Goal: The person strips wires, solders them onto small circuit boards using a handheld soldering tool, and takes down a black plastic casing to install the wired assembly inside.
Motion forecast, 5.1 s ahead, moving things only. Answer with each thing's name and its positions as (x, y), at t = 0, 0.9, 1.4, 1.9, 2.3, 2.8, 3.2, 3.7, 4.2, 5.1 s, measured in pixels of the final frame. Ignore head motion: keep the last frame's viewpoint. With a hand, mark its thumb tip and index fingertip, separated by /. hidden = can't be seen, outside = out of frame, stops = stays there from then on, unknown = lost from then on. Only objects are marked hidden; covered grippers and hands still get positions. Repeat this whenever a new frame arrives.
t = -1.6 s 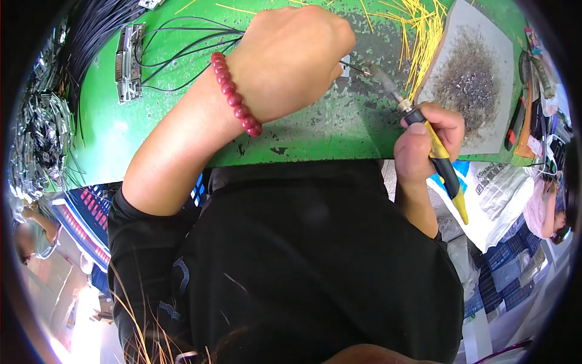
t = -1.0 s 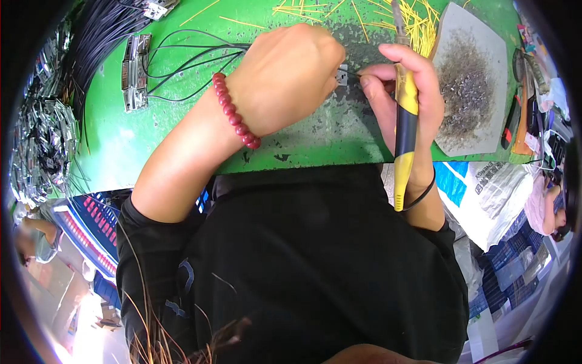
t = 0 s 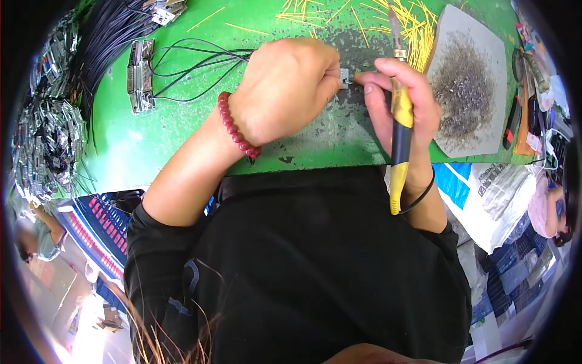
yellow and black soldering iron: (401, 114) (389, 109) (429, 139) (423, 145) (421, 143) (424, 145) (424, 144) (424, 139) (422, 134) (424, 132)
left hand: (333, 81)/(326, 74) (330, 81)/(325, 75) (329, 77)/(323, 75) (331, 76)/(322, 76) (331, 77)/(321, 75) (328, 77)/(321, 76) (331, 77)/(325, 75) (328, 70)/(320, 69) unknown
right hand: (368, 83)/(377, 61) (352, 84)/(359, 54) (421, 124)/(406, 81) (395, 127)/(407, 115) (391, 129)/(404, 116) (398, 130)/(410, 117) (398, 130)/(411, 117) (395, 122)/(408, 109) stops

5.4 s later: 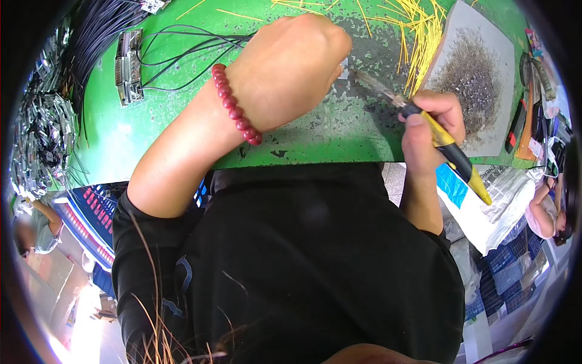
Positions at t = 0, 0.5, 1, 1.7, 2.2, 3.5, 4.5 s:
yellow and black soldering iron: (434, 130) (439, 131) (438, 134) (438, 113) (437, 112) (442, 122) (431, 124)
left hand: (330, 60)/(317, 57) (329, 61)/(320, 58) (330, 68)/(322, 65) (326, 65)/(323, 60) (326, 64)/(318, 61) (477, 361)/(506, 343) unknown
right hand: (407, 111)/(418, 99) (414, 113)/(426, 100) (409, 112)/(423, 101) (403, 97)/(417, 90) (403, 99)/(417, 89) (420, 103)/(435, 98) (400, 99)/(423, 81)

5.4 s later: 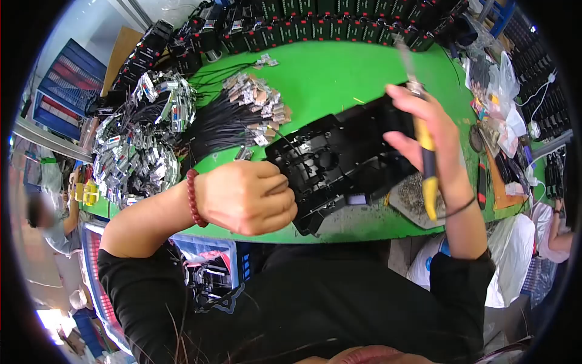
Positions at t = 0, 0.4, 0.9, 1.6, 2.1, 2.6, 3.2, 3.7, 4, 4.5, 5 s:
yellow and black soldering iron: (424, 135) (386, 166) (382, 160) (363, 142) (379, 190) (380, 193) (381, 191) (377, 192) (380, 193) (377, 188) (380, 186)
black plastic toy car casing: (344, 159) (357, 182) (347, 181) (322, 139) (317, 155) stops
left hand: (276, 210)/(284, 200) (282, 203)/(326, 176) (327, 166)/(325, 160) (332, 178)/(334, 174) (345, 185)/(345, 182) stops
right hand: (390, 131)/(397, 100) (375, 155)/(368, 145) (375, 148)/(368, 139) (352, 127)/(341, 122) (354, 183)/(364, 166) (361, 186)/(368, 174) (364, 185)/(367, 171) (359, 185)/(363, 173) (364, 187)/(369, 176) (354, 184)/(362, 167) (360, 181)/(364, 167)

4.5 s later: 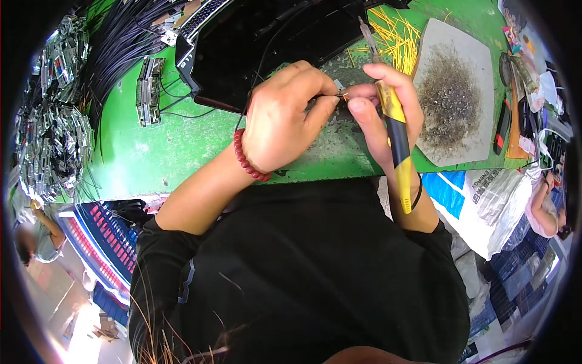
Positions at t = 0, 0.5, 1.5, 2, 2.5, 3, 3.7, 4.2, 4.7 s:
yellow and black soldering iron: (394, 116) (398, 109) (367, 114) (455, 140) (496, 162) (494, 157) (423, 147) (411, 145) (416, 147)
small white circuit board with wires: (339, 88) (338, 88) (345, 94) (348, 96) (356, 96) (355, 96) (347, 96) stops
left hand: (330, 99)/(327, 94) (330, 99)/(324, 96) (329, 90)/(326, 95) (337, 89)/(330, 93) stops
right hand: (347, 99)/(366, 68) (357, 91)/(369, 68) (346, 103)/(350, 74) (442, 137)/(444, 94) (490, 134)/(494, 135) (488, 132)/(491, 133) (401, 134)/(412, 124) (385, 131)/(398, 120) (393, 132)/(405, 123)

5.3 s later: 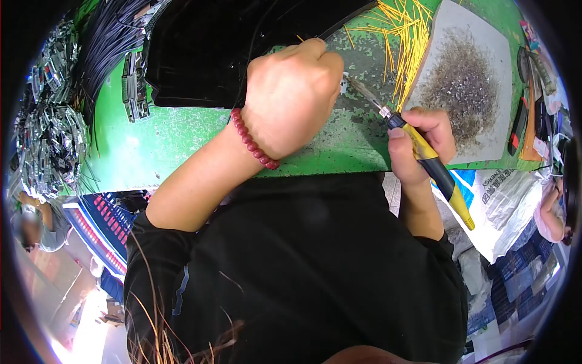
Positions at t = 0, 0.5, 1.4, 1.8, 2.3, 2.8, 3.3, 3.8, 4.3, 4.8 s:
yellow and black soldering iron: (417, 146) (420, 148) (420, 146) (422, 147) (428, 136) (394, 122) (377, 127) (380, 125) stops
black plastic toy car casing: (227, 39) (227, 39) (227, 39) (227, 39) (227, 39) (227, 39) (227, 39) outside (256, 11) (250, 6)
small white circuit board with wires: (344, 84) (343, 83) (342, 83) (342, 84) (344, 84) (355, 80) (350, 76) stops
left hand: (328, 73)/(324, 78) (329, 71)/(323, 78) (330, 72)/(323, 79) (328, 72)/(322, 79) (331, 74)/(324, 78) (332, 79)/(328, 73) (328, 86)/(327, 81) (314, 52)/(309, 26) (323, 96)/(344, 86) (291, 68)/(299, 61)
right hand: (388, 127)/(404, 116) (392, 133)/(406, 121) (391, 129)/(405, 116) (388, 132)/(404, 120) (406, 122)/(425, 88) (357, 91)/(373, 74) (354, 106)/(353, 92) (361, 105)/(359, 92) (357, 101)/(361, 91) (356, 101)/(361, 89)

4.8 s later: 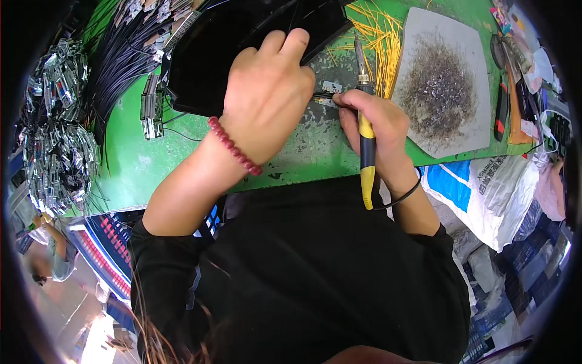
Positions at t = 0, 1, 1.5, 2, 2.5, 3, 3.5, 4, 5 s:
yellow and black soldering iron: (366, 126) (409, 124) (395, 112) (391, 113) (388, 119) (406, 135) (409, 161) (400, 160) (399, 157)
black plastic toy car casing: (250, 38) (240, 56) stops
small white circuit board with wires: (332, 87) (335, 94) (335, 94) (335, 94) (335, 94) (335, 101) stops
left hand: (285, 88)/(291, 81) (330, 101)/(336, 90) (323, 99)/(323, 98) (328, 110)/(325, 103) (331, 112)/(326, 107) (323, 107)/(320, 106) stops
right hand: (342, 110)/(344, 99) (367, 106)/(392, 82) (350, 104)/(372, 70) (346, 111)/(369, 73) (344, 113)/(367, 79) (385, 122)/(388, 93) (384, 146)/(393, 132) (374, 151)/(385, 136) (375, 149)/(384, 136)

